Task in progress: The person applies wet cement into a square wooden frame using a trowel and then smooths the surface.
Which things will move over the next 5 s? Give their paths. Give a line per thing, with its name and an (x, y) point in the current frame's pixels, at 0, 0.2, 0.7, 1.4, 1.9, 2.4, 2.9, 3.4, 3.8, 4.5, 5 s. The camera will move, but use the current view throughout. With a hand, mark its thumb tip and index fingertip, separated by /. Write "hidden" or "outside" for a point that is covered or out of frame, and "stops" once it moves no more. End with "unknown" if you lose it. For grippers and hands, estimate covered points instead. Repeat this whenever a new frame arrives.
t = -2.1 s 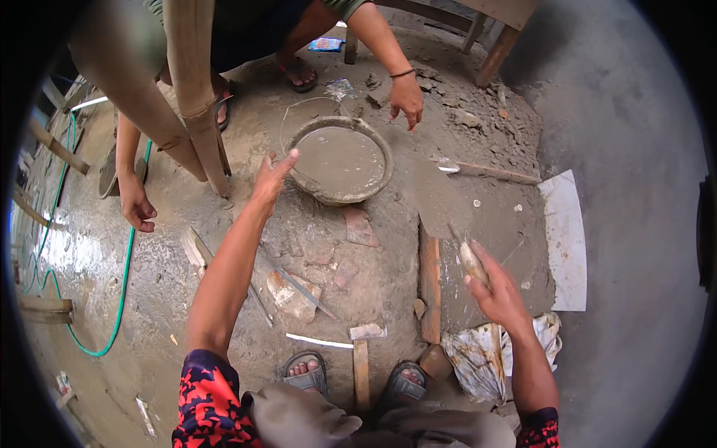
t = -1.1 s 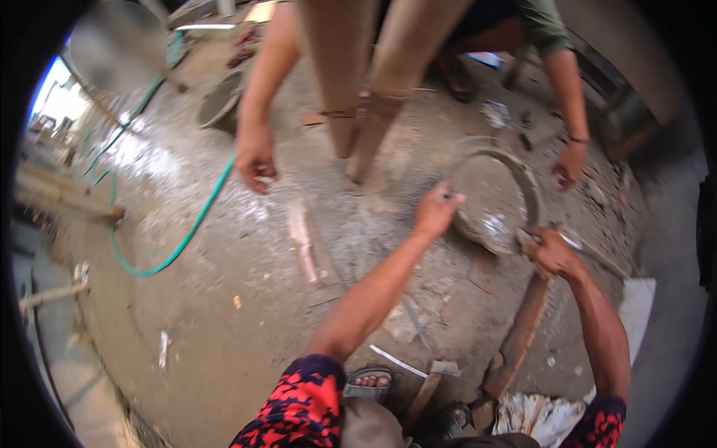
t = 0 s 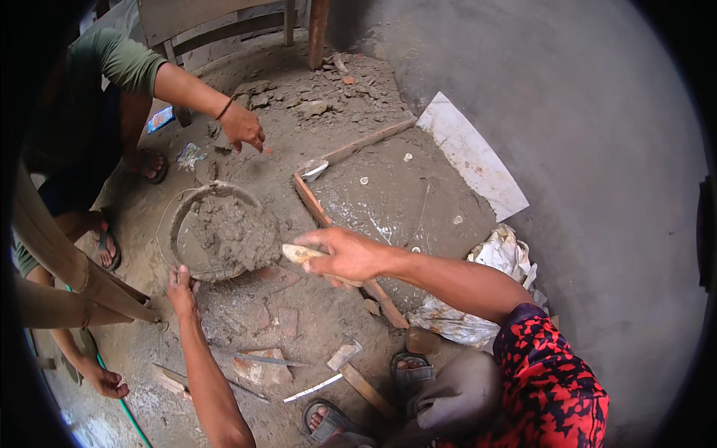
pointed trowel with wooden handle: (267, 243) (341, 264) (451, 175) (247, 190) (234, 231) (251, 236) (245, 250) (249, 255) (245, 250) (396, 249) (396, 160)
round cement bucket with wire handle: (218, 232) (214, 234) (210, 239) (213, 235) (211, 241) (210, 246) (214, 241) (216, 242) (220, 237) stops
left hand: (182, 265)/(176, 263) (180, 268)/(178, 265) (173, 273)/(170, 271) (185, 265)/(182, 263) (192, 265)/(189, 261) (203, 278)/(198, 273) (201, 270)/(195, 264) (199, 273)/(193, 267) (196, 273)/(191, 269) (189, 275)/(185, 272) (190, 277)/(188, 273)
right hand: (309, 267)/(301, 245) (384, 287)/(368, 268) (465, 197)/(463, 186) (314, 197)/(296, 179) (271, 223)/(266, 216) (281, 229)/(271, 221) (269, 251)/(262, 244) (276, 257)/(271, 246) (281, 261)/(277, 246) (421, 277)/(413, 261) (397, 159)/(397, 163)

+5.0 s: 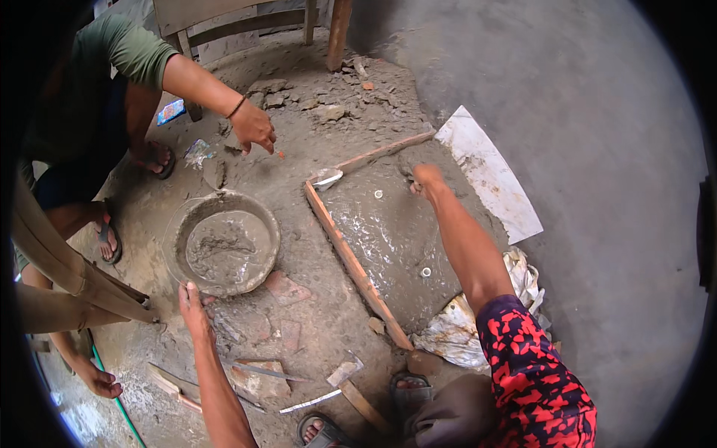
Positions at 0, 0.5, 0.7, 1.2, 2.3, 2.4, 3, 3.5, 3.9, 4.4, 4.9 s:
pointed trowel with wooden handle: (411, 172) (426, 188) (427, 200) (228, 219) (245, 254) (244, 253) (402, 233) (408, 166) (396, 173) (384, 176) (380, 178)
right hand: (413, 172)/(412, 175) (432, 203)/(435, 195) (443, 223)/(433, 209) (279, 222)/(269, 206) (286, 269)/(282, 254) (287, 270)/(283, 254) (427, 255)/(423, 242) (437, 191)/(434, 182) (424, 195)/(420, 186) (419, 194)/(411, 185) (411, 202)/(404, 195)

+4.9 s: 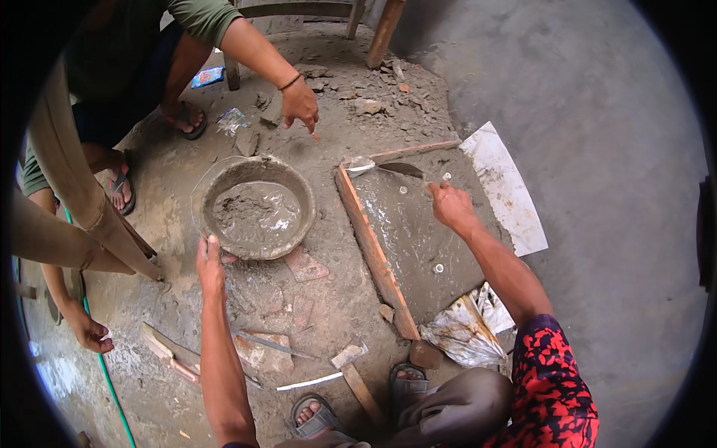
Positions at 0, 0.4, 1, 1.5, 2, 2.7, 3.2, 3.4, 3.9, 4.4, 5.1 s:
pointed trowel with wooden handle: (412, 174) (422, 166) (403, 173) (402, 179) (402, 184) (407, 192) (402, 182) (407, 180) (426, 187) (415, 176) (397, 165)
round cement bucket with wire handle: (258, 208) (255, 209) (256, 209) (254, 208) (250, 208) (241, 211) (236, 212) (238, 211) (257, 207) stops
left hand: (212, 237)/(211, 228) (209, 237)/(207, 229) (209, 237)/(207, 230) (208, 237)/(207, 230) (207, 236)/(203, 229) (200, 235)/(195, 235) (197, 237)/(196, 240) (199, 238)/(198, 241) (220, 210)/(198, 197) (365, 175)/(372, 166) (341, 172)/(340, 171)
right hand: (438, 200)/(432, 193) (444, 192)/(440, 185) (428, 192)/(424, 188) (429, 205)/(423, 197) (434, 212)/(426, 205) (433, 215)/(421, 205) (427, 211)/(421, 203) (431, 208)/(424, 199) (449, 218)/(439, 205) (441, 202)/(433, 190) (421, 174)/(410, 168)

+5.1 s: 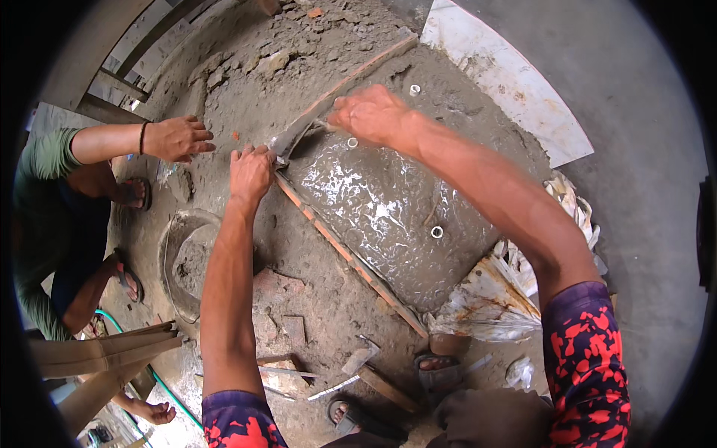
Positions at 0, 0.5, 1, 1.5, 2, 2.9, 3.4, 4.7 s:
pointed trowel with wooden handle: (314, 127) (316, 129) (321, 142) (311, 132) (321, 136) (311, 157) (366, 109) (350, 207)
left hand: (270, 164)/(269, 162) (268, 152)/(268, 153) (267, 138)/(264, 139) (269, 135)/(269, 135) (289, 250)/(286, 229) (354, 428)/(357, 411) (356, 429)/(359, 416) (367, 428)/(367, 413)
right hand: (353, 120)/(338, 118) (353, 124)/(344, 124) (373, 151)/(351, 142) (363, 149)/(347, 140) (372, 147)/(355, 137) (367, 165)/(353, 156) (416, 139)/(409, 130) (395, 236)/(391, 223)

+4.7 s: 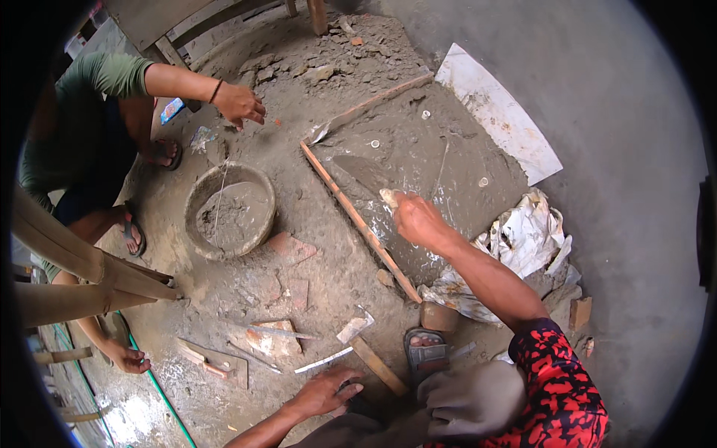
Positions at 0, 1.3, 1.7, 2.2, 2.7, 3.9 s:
pointed trowel with wooden handle: (374, 184) (431, 110) (440, 98) (414, 126) (405, 126) (419, 134)
left hand: (361, 389)/(362, 376) (353, 395)/(353, 381) (349, 405)/(349, 392) (350, 403)/(347, 389) (352, 399)/(350, 384) (365, 401)/(363, 385)
right hand: (406, 211)/(404, 201) (435, 140)/(434, 139) (444, 127)/(444, 123) (430, 156)/(428, 148) (426, 160)/(424, 148) (436, 150)/(436, 144)

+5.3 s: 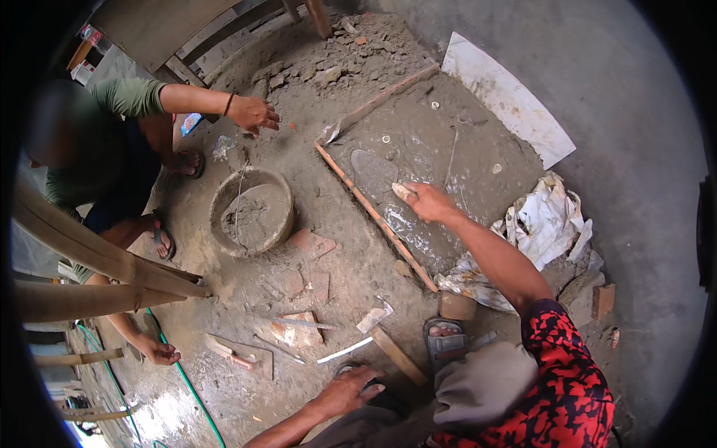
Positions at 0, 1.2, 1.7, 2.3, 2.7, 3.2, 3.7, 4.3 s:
pointed trowel with wooden handle: (385, 181) (361, 162) (367, 137) (371, 131) (372, 124) (371, 134) (362, 164) (375, 164)
right hand: (409, 201)/(405, 190) (370, 170)/(372, 164) (377, 150)/(370, 147) (378, 146)/(370, 144) (381, 139)/(375, 135) (378, 151)/(372, 146) (380, 171)/(377, 167) (403, 172)/(395, 166)

